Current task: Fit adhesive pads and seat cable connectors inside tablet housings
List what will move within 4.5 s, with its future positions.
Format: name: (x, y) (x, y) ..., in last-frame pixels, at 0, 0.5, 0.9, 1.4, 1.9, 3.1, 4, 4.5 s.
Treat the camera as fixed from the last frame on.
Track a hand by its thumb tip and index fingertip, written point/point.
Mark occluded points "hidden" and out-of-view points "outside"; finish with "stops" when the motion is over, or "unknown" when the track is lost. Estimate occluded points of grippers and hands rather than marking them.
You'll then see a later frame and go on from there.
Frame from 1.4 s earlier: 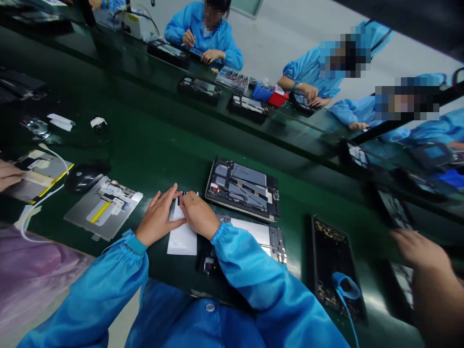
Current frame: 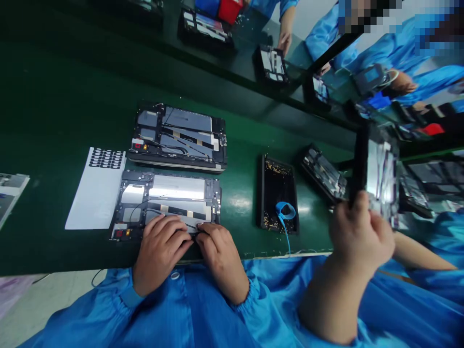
open tablet housing: (168, 207) (167, 208) (169, 206) (168, 206) (170, 208) (173, 209) (173, 132) (174, 132)
left hand: (189, 238)/(190, 241) (190, 237)/(193, 241) (194, 235)/(195, 237) (194, 236)/(194, 238) (192, 234)/(192, 229) (143, 242)/(128, 200) (147, 156)/(129, 120) (136, 155)/(119, 119)
right hand: (200, 242)/(193, 238) (205, 243)/(197, 239) (207, 239)/(201, 236) (207, 240)/(199, 237) (207, 249)/(201, 238) (199, 249)/(214, 223) (204, 166)/(215, 144) (210, 169)/(223, 154)

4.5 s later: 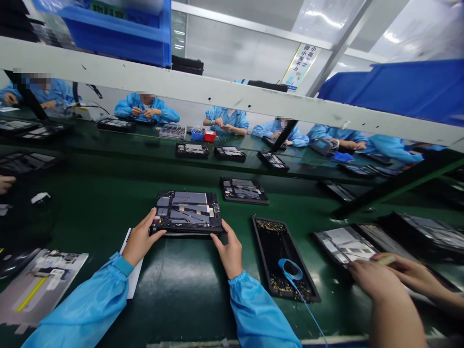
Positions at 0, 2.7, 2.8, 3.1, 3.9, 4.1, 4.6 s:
open tablet housing: (244, 190) (209, 259) (201, 288) (200, 284) (177, 272) (177, 272) (198, 267)
white sheet of black adhesive pads: (133, 266) (133, 266) (133, 266) (135, 263) (139, 280) (137, 271) (141, 264)
left hand: (164, 228)/(157, 207) (154, 266)/(157, 234) (156, 299)/(161, 265) (141, 267)/(150, 250) (141, 274)/(126, 236) (138, 267)/(134, 239) (191, 307)/(193, 297)
right hand: (214, 234)/(222, 221) (252, 251)/(253, 250) (236, 279)/(240, 279) (226, 265)/(230, 260) (135, 252)/(132, 257) (172, 254)/(170, 261) (209, 310)/(203, 307)

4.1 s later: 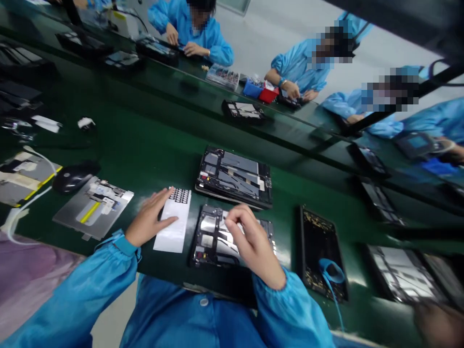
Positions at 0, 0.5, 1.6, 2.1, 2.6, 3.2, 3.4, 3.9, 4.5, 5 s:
open tablet housing: (231, 240) (243, 237) (242, 235) (243, 236) (247, 238) (243, 236) stops
left hand: (176, 218)/(174, 190) (227, 268)/(230, 260) (228, 261)/(227, 263) (235, 264)/(234, 267) (244, 257)/(241, 258) (221, 263)/(223, 262) (221, 264)/(223, 263) (225, 262)/(226, 264) stops
right hand: (226, 221)/(223, 227) (246, 276)/(241, 273) (242, 280)/(240, 277) (245, 288)/(243, 285) (253, 289)/(250, 287) (234, 271)/(231, 268) (233, 270)/(229, 267) (236, 273)/(231, 267) (237, 269)/(234, 265) (237, 268)/(235, 264)

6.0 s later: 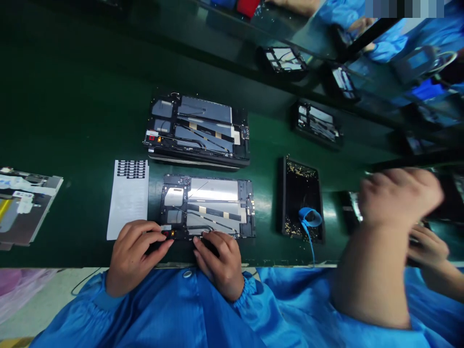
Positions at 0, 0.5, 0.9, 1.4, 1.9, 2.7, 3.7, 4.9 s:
open tablet housing: (207, 208) (208, 208) (206, 213) (205, 211) (203, 210) (182, 205) stops
white sheet of black adhesive pads: (128, 198) (128, 198) (126, 205) (127, 208) (125, 200) (112, 188) stops
left hand: (167, 238)/(165, 238) (169, 236)/(168, 237) (131, 204)/(135, 188) (134, 198)/(115, 161) (130, 196)/(124, 166) (201, 244)/(201, 242) (203, 241)/(205, 242) (206, 240)/(204, 241)
right hand: (200, 250)/(196, 239) (201, 241)/(198, 239) (184, 248)/(180, 236) (132, 181)/(133, 183) (249, 215)/(244, 215) (217, 249)/(210, 246) (220, 247)/(215, 243) (218, 246)/(211, 240)

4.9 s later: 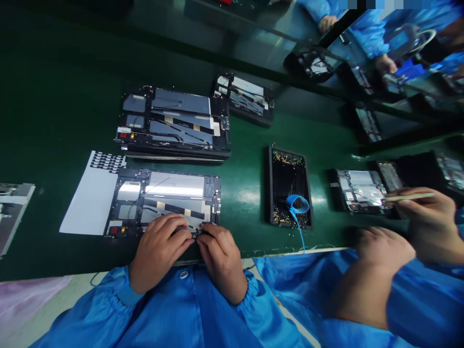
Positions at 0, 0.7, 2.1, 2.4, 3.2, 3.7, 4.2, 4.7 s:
open tablet housing: (164, 205) (165, 205) (165, 221) (163, 185) (163, 120) stops
open tablet housing: (244, 97) (244, 97) (244, 97) (244, 97) (179, 79) (177, 6) (185, 230) (191, 206)
white sheet of black adhesive pads: (92, 192) (92, 192) (92, 192) (92, 192) (92, 192) (92, 192) (92, 192) (107, 218)
left hand: (190, 238)/(189, 239) (188, 236)/(189, 232) (118, 247)/(108, 217) (87, 216)/(72, 171) (132, 44)/(134, 53) outside (131, 261)/(139, 227) (118, 207)/(100, 176)
right hand: (203, 243)/(196, 237) (199, 253)/(194, 242) (204, 254)/(214, 229) (217, 222)/(231, 192) (213, 87)/(216, 86) (258, 24)/(246, 41) unknown

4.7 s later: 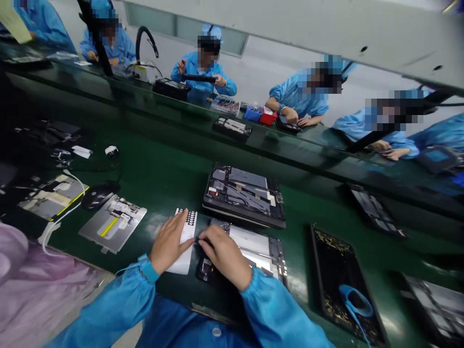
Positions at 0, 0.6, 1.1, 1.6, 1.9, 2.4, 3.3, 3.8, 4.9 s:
left hand: (192, 236)/(189, 209) (194, 235)/(189, 209) (226, 278)/(232, 272) (230, 276)/(236, 267) (230, 276)/(235, 271) (231, 278)/(235, 280) (236, 276)/(236, 279) (235, 278)/(237, 277) (189, 228)/(189, 208)
right hand: (203, 240)/(201, 242) (195, 220)/(193, 223) (251, 288)/(247, 285) (241, 283)/(237, 281) (240, 283)/(236, 281) (240, 283)/(236, 279) (247, 286)/(242, 278) (245, 294)/(241, 278) (193, 218)/(193, 222)

